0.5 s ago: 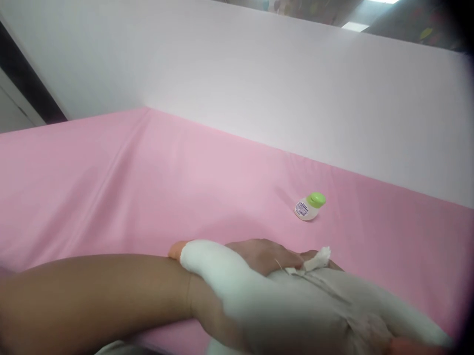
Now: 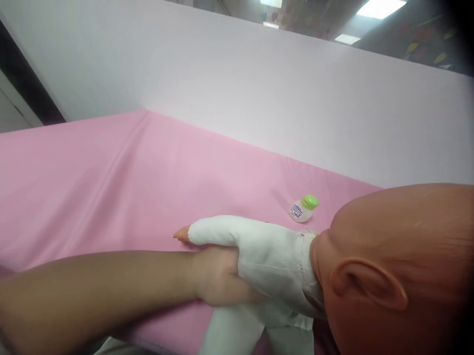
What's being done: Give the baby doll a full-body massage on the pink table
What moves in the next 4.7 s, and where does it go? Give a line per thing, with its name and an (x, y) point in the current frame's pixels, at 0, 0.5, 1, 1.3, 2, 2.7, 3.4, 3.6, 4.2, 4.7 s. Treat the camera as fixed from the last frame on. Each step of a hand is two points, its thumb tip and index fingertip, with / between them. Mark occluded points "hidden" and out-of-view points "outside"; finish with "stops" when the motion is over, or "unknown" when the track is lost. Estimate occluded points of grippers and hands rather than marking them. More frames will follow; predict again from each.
baby doll with white cloth body: (274, 276) (271, 261) (267, 256) (266, 248) (262, 233) (258, 231) stops
left hand: (267, 298)/(296, 279) (274, 268)/(288, 243) (266, 239)/(268, 229) (262, 233)/(260, 225) (248, 211)/(225, 219) unknown

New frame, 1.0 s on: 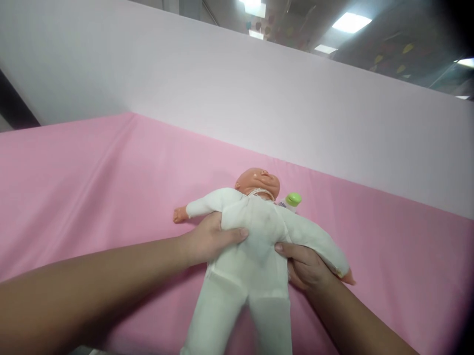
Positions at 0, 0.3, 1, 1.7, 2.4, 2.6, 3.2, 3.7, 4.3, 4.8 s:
baby doll with white cloth body: (252, 247) (251, 240) (248, 227) (243, 226) stops
left hand: (251, 232)/(255, 224) (248, 228)/(248, 222) (236, 209)/(214, 218) unknown
right hand: (276, 245)/(261, 221) (271, 236)/(261, 221) (269, 224)/(279, 242) (259, 167)/(259, 162) (259, 171)/(261, 168) (259, 176)/(262, 168) (261, 172)/(263, 168) (254, 176)/(262, 167) (260, 176)/(262, 168) (259, 172)/(262, 170)

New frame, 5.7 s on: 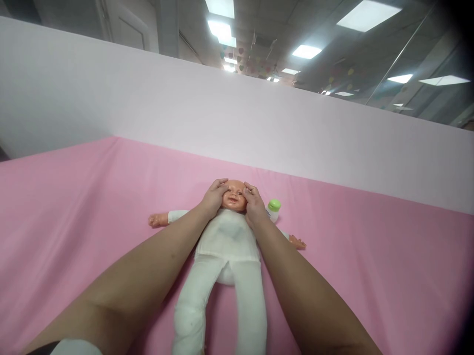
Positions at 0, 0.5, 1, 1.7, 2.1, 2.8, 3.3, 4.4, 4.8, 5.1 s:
right hand: (244, 188)/(244, 183) (237, 190)/(245, 183) (241, 191)/(245, 183) (244, 189)/(245, 184) (242, 193)/(244, 186) (232, 205)/(244, 191) (244, 197)/(244, 194) (235, 201)/(245, 193) (240, 199)/(245, 190) (245, 197)/(246, 191)

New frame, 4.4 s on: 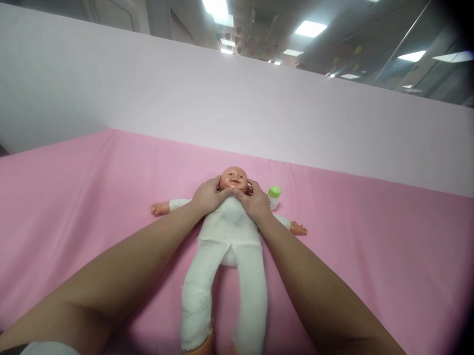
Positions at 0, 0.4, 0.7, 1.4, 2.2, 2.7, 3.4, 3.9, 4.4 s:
left hand: (232, 186)/(228, 181) (229, 185)/(228, 183) (226, 181)/(227, 183) (228, 184)/(225, 183) (229, 183)/(226, 182) (234, 189)/(227, 184) (228, 182)/(226, 183) (223, 179)/(225, 188) unknown
right hand: (235, 188)/(245, 180) (240, 186)/(245, 178) (245, 184)/(245, 178) (243, 186)/(246, 179) (240, 186)/(245, 181) (233, 190)/(245, 181) (243, 185)/(245, 180) (245, 185)/(244, 181) (273, 201)/(278, 186)

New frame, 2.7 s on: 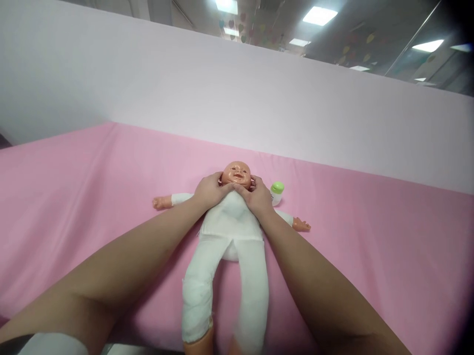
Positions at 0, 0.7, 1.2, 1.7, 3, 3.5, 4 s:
left hand: (236, 182)/(229, 177) (230, 176)/(228, 177) (225, 172)/(226, 181) unknown
right hand: (235, 184)/(247, 175) (245, 178)/(247, 174) (247, 179)/(246, 175) (275, 195)/(281, 180) (227, 237)/(229, 194) (233, 238)/(243, 191) (225, 273)/(231, 210)

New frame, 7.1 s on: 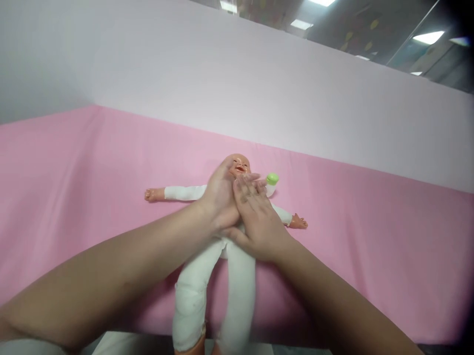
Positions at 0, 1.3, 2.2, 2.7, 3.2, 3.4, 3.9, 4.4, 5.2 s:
left hand: (234, 155)/(260, 170) (237, 261)/(264, 240) (220, 199)/(224, 184) (222, 202)/(223, 186) (237, 277)/(261, 248) (234, 228)/(248, 204) (228, 200)/(228, 181) (226, 197)/(228, 179) (238, 237)/(254, 213)
right hand: (221, 233)/(233, 180) (253, 204)/(242, 191) (230, 287)/(207, 257) (242, 210)/(237, 192) (253, 204)/(245, 198) (255, 208)/(244, 195) (242, 248)/(227, 227) (234, 227)/(228, 202) (255, 206)/(242, 189)

